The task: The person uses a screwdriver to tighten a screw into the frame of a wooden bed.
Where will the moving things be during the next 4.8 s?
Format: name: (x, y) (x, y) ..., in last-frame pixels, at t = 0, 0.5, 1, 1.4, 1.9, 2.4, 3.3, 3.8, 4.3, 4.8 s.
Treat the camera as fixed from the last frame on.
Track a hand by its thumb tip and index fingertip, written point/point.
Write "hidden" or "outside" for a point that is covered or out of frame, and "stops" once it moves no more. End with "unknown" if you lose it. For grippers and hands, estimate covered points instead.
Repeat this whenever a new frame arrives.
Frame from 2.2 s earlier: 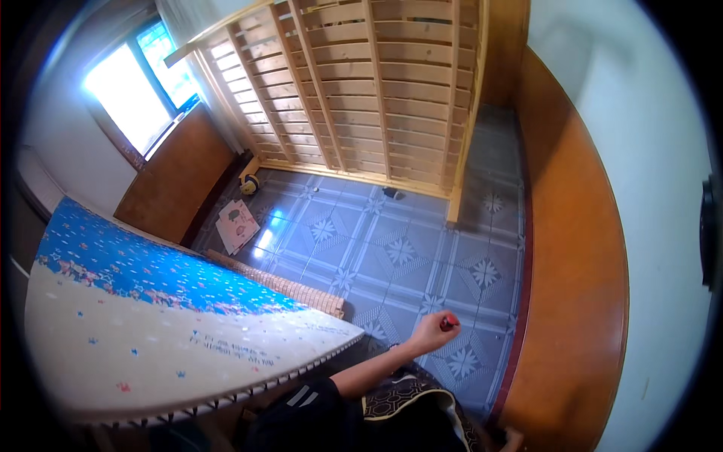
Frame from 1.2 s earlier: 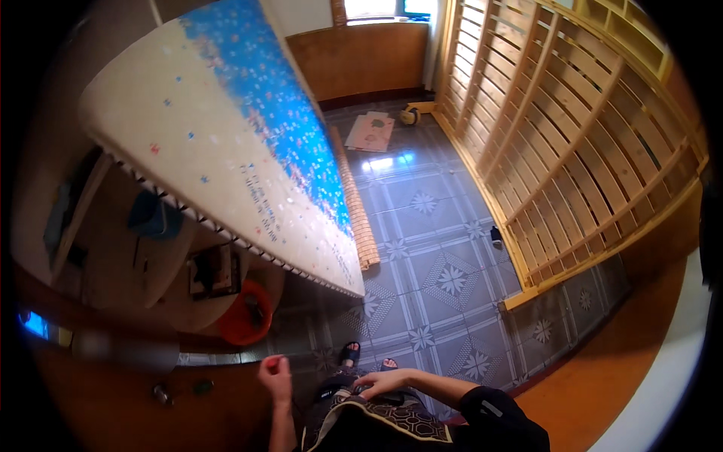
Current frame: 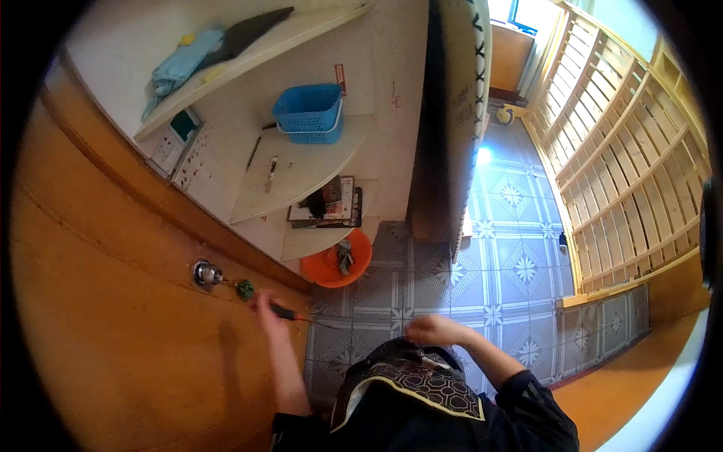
red and black screwdriver: (289, 314) (384, 305) (430, 304) (434, 305) (453, 306) (618, 381) (670, 318) (674, 344) (673, 328) (663, 314)
wooden door with metal knob: (158, 322) (158, 322) (132, 319) (122, 316) (151, 283) hidden hidden hidden hidden hidden
left hand: (263, 290)/(263, 293) (223, 264)/(231, 267) (203, 260)/(216, 259) (194, 266)/(206, 257) (192, 263)/(210, 252) (437, 292)/(440, 293) (590, 275)/(590, 276) (644, 331)/(638, 344) (665, 310)/(665, 314) (667, 305)/(666, 308)
right hand: (411, 342)/(405, 332) (382, 315)/(388, 311) (419, 310)/(422, 312) (423, 309)/(427, 313) (443, 315)/(446, 312) (624, 376)/(612, 355) (669, 319)/(668, 313) (675, 337)/(677, 338) (672, 327)/(674, 325) (660, 316)/(658, 316)

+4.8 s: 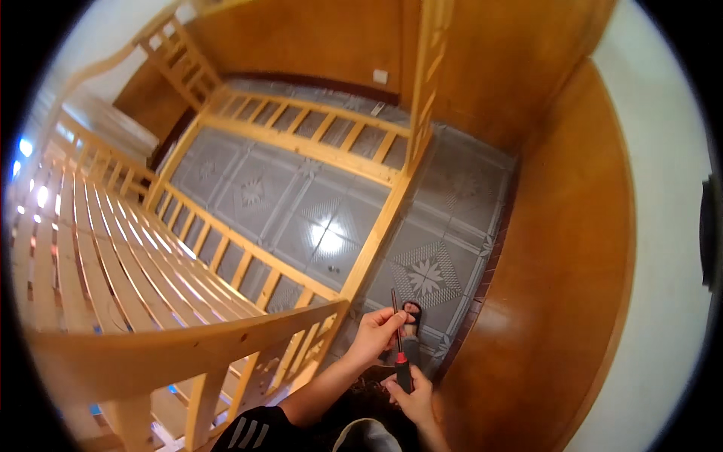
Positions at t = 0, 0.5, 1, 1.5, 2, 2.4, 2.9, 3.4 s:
red and black screwdriver: (402, 362) (429, 293) (382, 213) (289, 170) (303, 129) (326, 127) (296, 106) (299, 108)
left hand: (404, 314)/(412, 319) (410, 253)/(420, 255) (360, 184)/(370, 182) (282, 165)/(289, 167) (302, 126)/(305, 128) (325, 124)/(328, 124) (300, 106)/(303, 108) (301, 106)/(303, 107)
right hand: (389, 383)/(393, 372) (429, 320)/(433, 315) (389, 238)/(394, 232) (325, 157)/(329, 151) (359, 138)/(360, 138) (393, 135)/(394, 133) (411, 131)/(411, 129) (381, 119)/(392, 119)

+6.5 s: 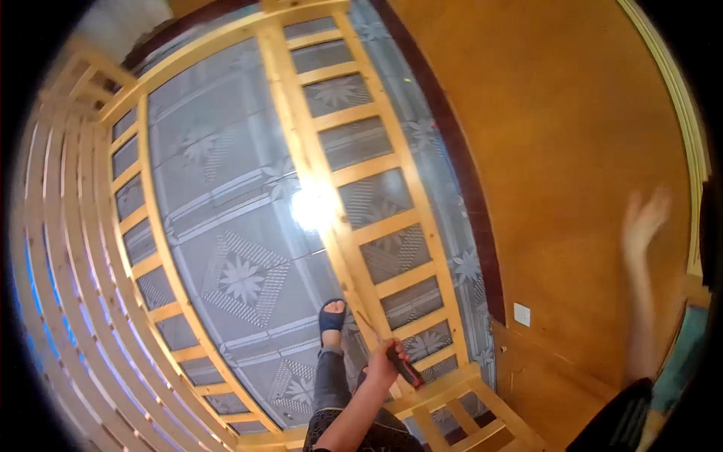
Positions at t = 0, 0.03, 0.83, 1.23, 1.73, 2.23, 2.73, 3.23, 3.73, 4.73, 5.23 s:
red and black screwdriver: (394, 357) (391, 357) (303, 384) (242, 364) (158, 305) (97, 221) (60, 182) (53, 143) hidden hidden hidden
left hand: (382, 342)/(386, 344) (381, 340)/(386, 341) (297, 381)/(296, 369) (238, 363)/(235, 347) (154, 303)/(151, 290) (82, 222)/(92, 204) (52, 177)/(58, 168) (48, 143)/(54, 135) unknown
right hand: (649, 190)/(658, 184) (610, 203)/(621, 190) (316, 401)/(320, 370) (257, 386)/(257, 345) (171, 323)/(168, 280) (103, 236)/(114, 209) (61, 192)/(71, 192) (51, 155)/(60, 143) (48, 122)/(53, 112) unknown

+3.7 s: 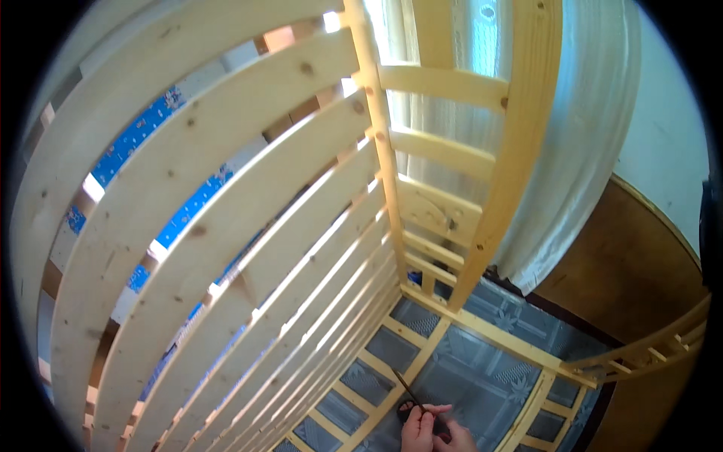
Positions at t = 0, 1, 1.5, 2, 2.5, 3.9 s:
red and black screwdriver: (425, 414) outside outside outside outside outside
left hand: (431, 410)/(446, 407) outside outside outside outside outside
right hand: (432, 437)/(437, 412) outside/(337, 1) outside outside outside outside

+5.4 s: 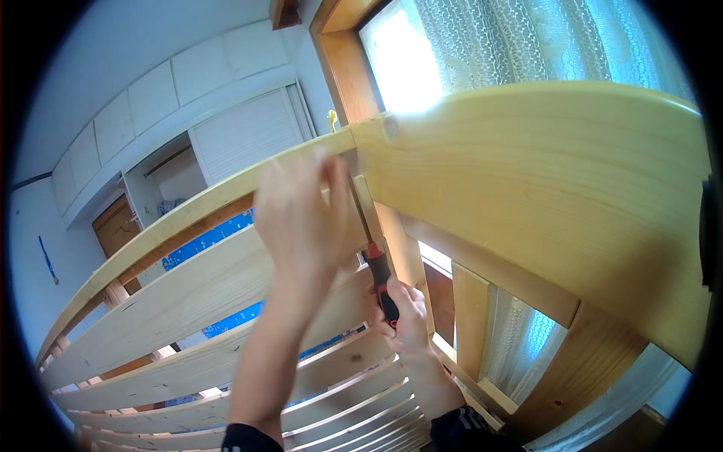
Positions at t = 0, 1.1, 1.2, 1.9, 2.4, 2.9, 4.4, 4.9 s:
red and black screwdriver: (375, 258) (374, 258) (374, 258) (372, 259) (378, 258) hidden (406, 308) (395, 284)
small yellow-handled key tool: (332, 119) (318, 114) (312, 114) (257, 76) (325, 113) (326, 113) hidden hidden
left hand: (336, 159)/(320, 160) (315, 103)/(305, 114) (315, 110)/(308, 123) (278, 79)/(292, 86) (322, 118)/(318, 130) (320, 130)/(316, 136) unknown

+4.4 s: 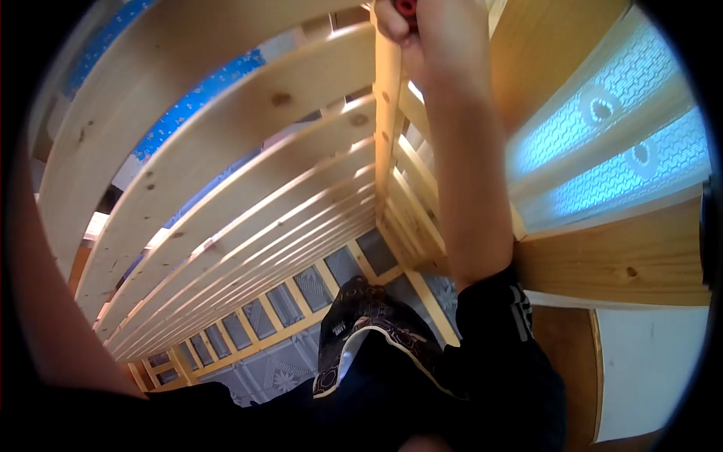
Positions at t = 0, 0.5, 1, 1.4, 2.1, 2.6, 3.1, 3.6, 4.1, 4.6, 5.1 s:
red and black screwdriver: (406, 9) outside outside outside outside outside outside outside outside outside outside

